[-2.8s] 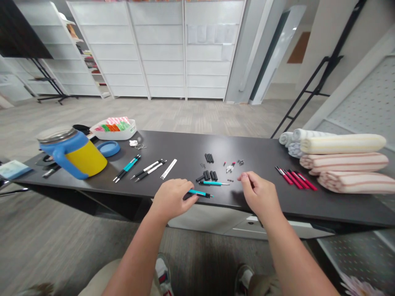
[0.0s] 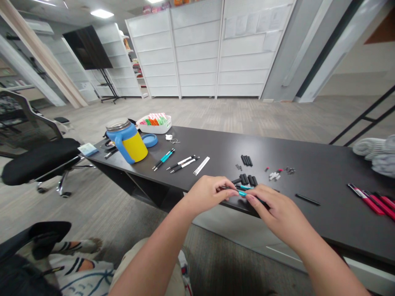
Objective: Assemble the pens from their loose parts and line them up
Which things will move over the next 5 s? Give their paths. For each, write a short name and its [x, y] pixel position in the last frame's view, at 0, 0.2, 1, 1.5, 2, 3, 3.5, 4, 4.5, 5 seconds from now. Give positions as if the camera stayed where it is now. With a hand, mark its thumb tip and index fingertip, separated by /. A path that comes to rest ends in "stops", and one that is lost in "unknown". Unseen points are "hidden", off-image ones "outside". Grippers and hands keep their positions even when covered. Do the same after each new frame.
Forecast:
teal pen: [242, 193] [246, 195] [244, 192] [252, 195] [255, 193] [264, 194] [262, 193] [264, 193] [293, 191] [266, 195]
black pen grip section: [228, 189] [231, 189] [235, 189] [238, 189] [234, 183] [218, 172] [220, 172] [221, 171] [209, 162] [225, 171]
left hand: [237, 195]/[236, 193] [235, 195]/[236, 192] [234, 185]/[228, 194] [233, 190]/[233, 190] [229, 178]/[224, 190] [217, 169]/[214, 172] [219, 176]/[216, 180] [221, 169]/[219, 171] [209, 155]/[211, 163] [222, 163]/[221, 169]
right hand: [248, 197]/[243, 199] [248, 199]/[246, 197] [249, 196]/[241, 193] [249, 197]/[245, 194] [251, 196]/[245, 190] [259, 194]/[256, 198] [258, 193]/[256, 197] [258, 193]/[256, 197] [289, 185]/[284, 191] [261, 195]/[257, 198]

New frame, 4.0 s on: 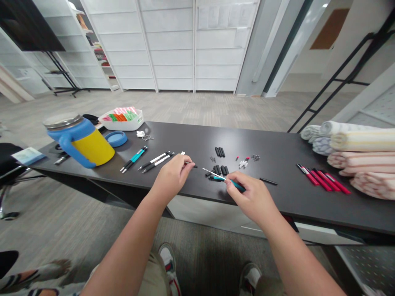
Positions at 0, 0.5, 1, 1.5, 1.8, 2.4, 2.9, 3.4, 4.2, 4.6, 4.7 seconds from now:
teal pen: [233, 183] [255, 178] [234, 184] [232, 184] [231, 184] [225, 188] [225, 187] [224, 186] stops
black pen grip section: [193, 166] [180, 158] [196, 166] [199, 168] [204, 172] [214, 184] stops
left hand: [193, 164]/[191, 166] [179, 151]/[182, 159] [192, 159]/[193, 164] [195, 161]/[195, 165] [200, 166]/[198, 168] [210, 185]/[208, 183] [209, 184]/[208, 181] [209, 184]/[207, 181] [210, 183]/[211, 180] stops
right hand: [228, 183]/[227, 187] [251, 172]/[248, 178] [230, 184]/[228, 188] [228, 185]/[225, 188] [227, 185]/[223, 186] [219, 190]/[222, 187] stops

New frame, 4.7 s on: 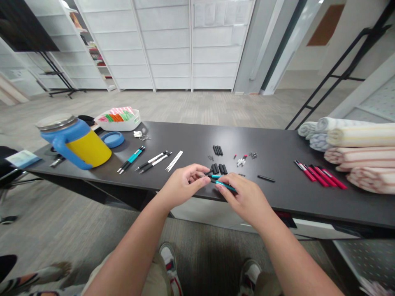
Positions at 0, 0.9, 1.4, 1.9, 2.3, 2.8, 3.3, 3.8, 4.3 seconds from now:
teal pen: [221, 183] [221, 185] [219, 186] [174, 150] [151, 153] [153, 155] [145, 149] [151, 156] [152, 156]
black pen grip section: [212, 179] [209, 182] [205, 182] [160, 155] [140, 158] [144, 161] [143, 162] stops
left hand: [209, 182]/[209, 176] [211, 187]/[211, 178] [211, 186]/[213, 183] [168, 157]/[169, 155] [145, 158]/[148, 156] [150, 160]/[150, 159] [142, 155]/[142, 157] [144, 160]/[145, 162] [130, 160]/[130, 163]
right hand: [220, 187]/[219, 187] [219, 188]/[218, 188] [219, 189]/[216, 188] [224, 185]/[225, 173] [224, 184]/[224, 178] [224, 185]/[223, 182] [224, 185]/[222, 185] stops

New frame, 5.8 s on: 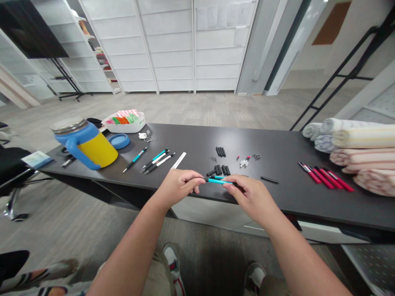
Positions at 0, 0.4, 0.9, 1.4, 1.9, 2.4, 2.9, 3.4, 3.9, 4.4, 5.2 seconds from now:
teal pen: [215, 181] [217, 184] [221, 185] [221, 186] [222, 186] [226, 185] [230, 185] [229, 185] [228, 185] [228, 185] [240, 181]
black pen grip section: [206, 180] [208, 182] [210, 184] [211, 185] [210, 185] [205, 178] [192, 174] [187, 172] [188, 173] [187, 173] [189, 177]
left hand: [202, 181]/[204, 182] [205, 183]/[207, 185] [208, 183]/[208, 188] [208, 182]/[204, 191] [209, 185]/[207, 189] [204, 181]/[203, 179] [194, 178]/[197, 175] [189, 176]/[192, 173] [193, 177]/[195, 175] [194, 175]/[192, 178] [199, 179]/[200, 181]
right hand: [225, 185]/[221, 184] [222, 186]/[220, 187] [220, 188]/[221, 186] [219, 188]/[218, 188] [220, 189]/[220, 189] [223, 187]/[215, 182] [224, 186]/[221, 187] [224, 186]/[221, 187] [224, 186]/[221, 187] [224, 187]/[221, 187] [233, 179]/[230, 183]

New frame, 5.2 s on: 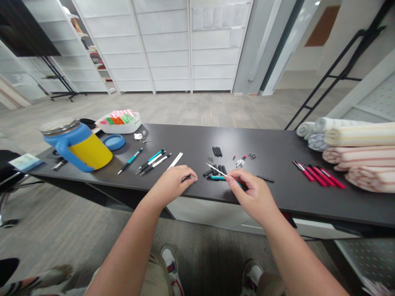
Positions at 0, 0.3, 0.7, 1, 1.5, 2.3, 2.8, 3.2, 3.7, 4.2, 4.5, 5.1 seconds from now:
teal pen: [235, 181] [228, 184] [225, 187] [223, 189] [227, 185] [229, 183] [225, 187] [226, 186] [224, 183] stops
black pen grip section: [186, 178] [185, 175] [185, 171] [184, 169] [184, 163] [201, 169] [213, 182] [214, 179] [212, 178] [212, 178] [211, 178] [213, 181]
left hand: [196, 180]/[197, 181] [193, 174]/[193, 176] [193, 176]/[194, 179] [195, 181]/[199, 184] [184, 160]/[189, 164] [198, 166]/[200, 165] [209, 184]/[211, 180] [208, 182]/[211, 177] [208, 182]/[211, 177] [209, 182]/[211, 177] [209, 182]/[211, 176] [210, 180]/[209, 180]
right hand: [229, 179]/[226, 183] [223, 185]/[219, 186] [221, 187]/[217, 189] [218, 189]/[216, 191] [221, 185]/[217, 186] [224, 183]/[220, 184] [219, 188]/[222, 185] [221, 188]/[222, 186] [220, 187]/[220, 181] [220, 186]/[220, 183] [220, 186]/[218, 182] [219, 187]/[218, 186]

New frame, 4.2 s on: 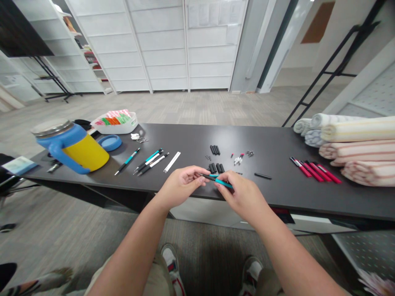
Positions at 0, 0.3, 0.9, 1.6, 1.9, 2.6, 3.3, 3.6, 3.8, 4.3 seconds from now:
teal pen: [221, 182] [220, 182] [219, 182] [218, 183] [218, 183] [218, 183] [214, 176] [215, 177] [215, 176] [219, 177]
right hand: [218, 185]/[218, 182] [218, 184]/[216, 181] [217, 185]/[216, 184] [217, 186]/[216, 185] [217, 186]/[215, 185] [218, 187]/[216, 182] [239, 175]/[227, 174] [242, 178]/[229, 175] [235, 187]/[229, 176] [232, 175]/[231, 176]

